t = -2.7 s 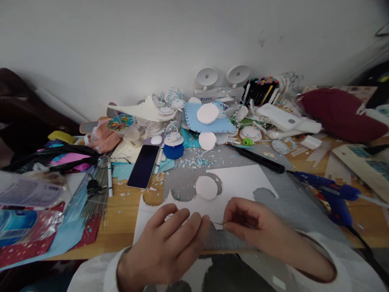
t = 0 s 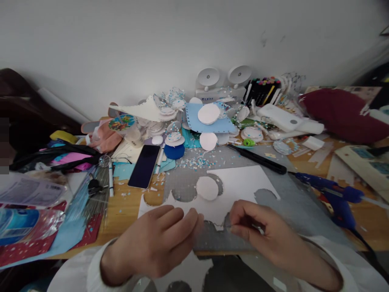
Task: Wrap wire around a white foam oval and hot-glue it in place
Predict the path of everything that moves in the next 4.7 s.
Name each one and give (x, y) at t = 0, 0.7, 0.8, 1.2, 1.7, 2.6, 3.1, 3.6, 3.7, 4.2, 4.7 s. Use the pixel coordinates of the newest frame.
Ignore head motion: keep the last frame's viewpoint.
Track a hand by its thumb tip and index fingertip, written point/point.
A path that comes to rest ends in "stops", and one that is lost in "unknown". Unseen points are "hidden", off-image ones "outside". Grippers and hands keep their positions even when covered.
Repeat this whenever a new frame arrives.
thin metal wire: (216, 224) (214, 221) (215, 225) (212, 219) (213, 222) (214, 222) (213, 235) (212, 243) (210, 232) (208, 228) (203, 232)
left hand: (190, 235)/(200, 224) (191, 211)/(196, 218) (192, 211)/(194, 224) (188, 216)/(198, 217) (189, 252)/(199, 236) (183, 233)/(200, 220) (194, 230)/(194, 242) (202, 250)/(195, 263) (191, 231)/(192, 244) (173, 229)/(188, 238) (163, 238)/(185, 240)
right hand: (229, 223)/(236, 232) (242, 225)/(238, 236) (246, 235)/(233, 237) (236, 227)/(227, 228) (223, 221)/(224, 226) (235, 223)/(236, 232) (245, 241)/(230, 237) (242, 243)/(226, 240) (238, 228)/(225, 218) (232, 226)/(234, 231) (228, 231)/(233, 235)

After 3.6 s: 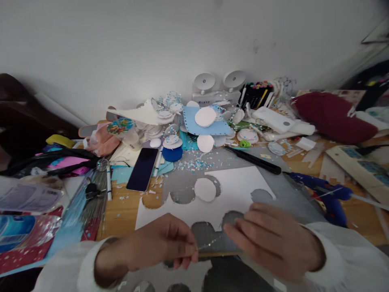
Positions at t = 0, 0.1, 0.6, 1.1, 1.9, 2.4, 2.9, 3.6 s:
thin metal wire: (210, 243) (208, 233) (206, 228) (201, 233) (209, 252) (215, 282) (202, 262) (199, 254)
left hand: (200, 250)/(194, 264) (189, 232)/(190, 245) (171, 230)/(186, 239) (162, 239)/(184, 240) (173, 254)/(189, 259) (175, 281)/outside (161, 260)/(173, 273) (162, 247)/(167, 263)
right hand: (239, 242)/(224, 240) (235, 227)/(222, 218) (229, 226)/(231, 231) (226, 231)/(231, 234) (234, 249)/(243, 255) (243, 276)/(253, 282) (225, 259)/(235, 269) (222, 251)/(230, 260)

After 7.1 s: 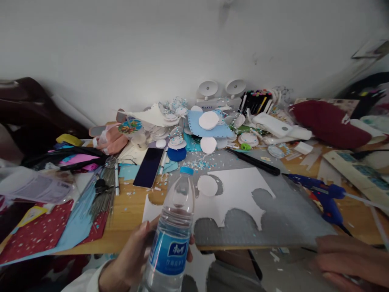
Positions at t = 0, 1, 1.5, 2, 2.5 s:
clear water bottle with blue cap: (172, 239) (162, 247) (181, 269) (183, 224) (185, 200)
left hand: (153, 221)/(188, 226) (154, 212)/(178, 253) (157, 228)/(183, 249) unknown

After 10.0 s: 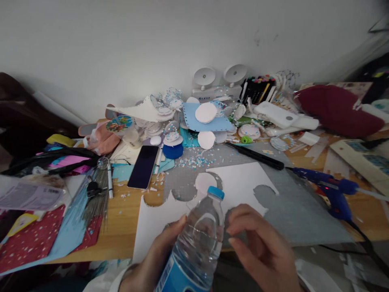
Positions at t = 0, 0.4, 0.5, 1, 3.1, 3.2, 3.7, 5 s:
thin metal wire: (210, 227) (203, 232) (204, 233) (204, 227) (196, 237) (198, 238) (211, 237) (256, 193)
clear water bottle with blue cap: (191, 255) (193, 254) (193, 254) (194, 256) (198, 266) (204, 268) (205, 267) hidden
left hand: (187, 216)/(210, 220) (188, 215)/(215, 220) (187, 215)/(216, 221) (190, 216)/(205, 211) (177, 243)/(206, 233) (184, 244)/(214, 239) (209, 237)/(221, 233) unknown
right hand: (230, 233)/(231, 233) (227, 243)/(225, 246) (229, 245)/(226, 246) (232, 250)/(228, 252) (233, 275)/outside (239, 265)/(223, 255) outside/(208, 220) (276, 196)/(261, 179)

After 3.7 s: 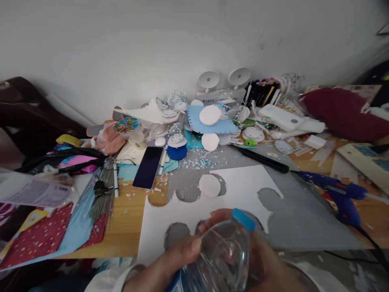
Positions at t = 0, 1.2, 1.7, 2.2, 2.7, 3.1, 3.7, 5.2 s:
thin metal wire: (216, 237) (261, 195) (254, 193) (243, 183) (245, 186) (224, 167) (214, 176) (222, 178)
clear water bottle with blue cap: (210, 266) hidden (47, 225) stops
white foam oval: (210, 185) (210, 185) (210, 185) (210, 185) (212, 182) (207, 176) (209, 175) (189, 178)
right hand: outside/(213, 220) (281, 198)/(266, 181) (274, 201)/(259, 181) (256, 190)/(246, 178) (254, 175)/(244, 167) (228, 165)/(224, 151) (217, 192)/(214, 161) (234, 163)/(223, 163)

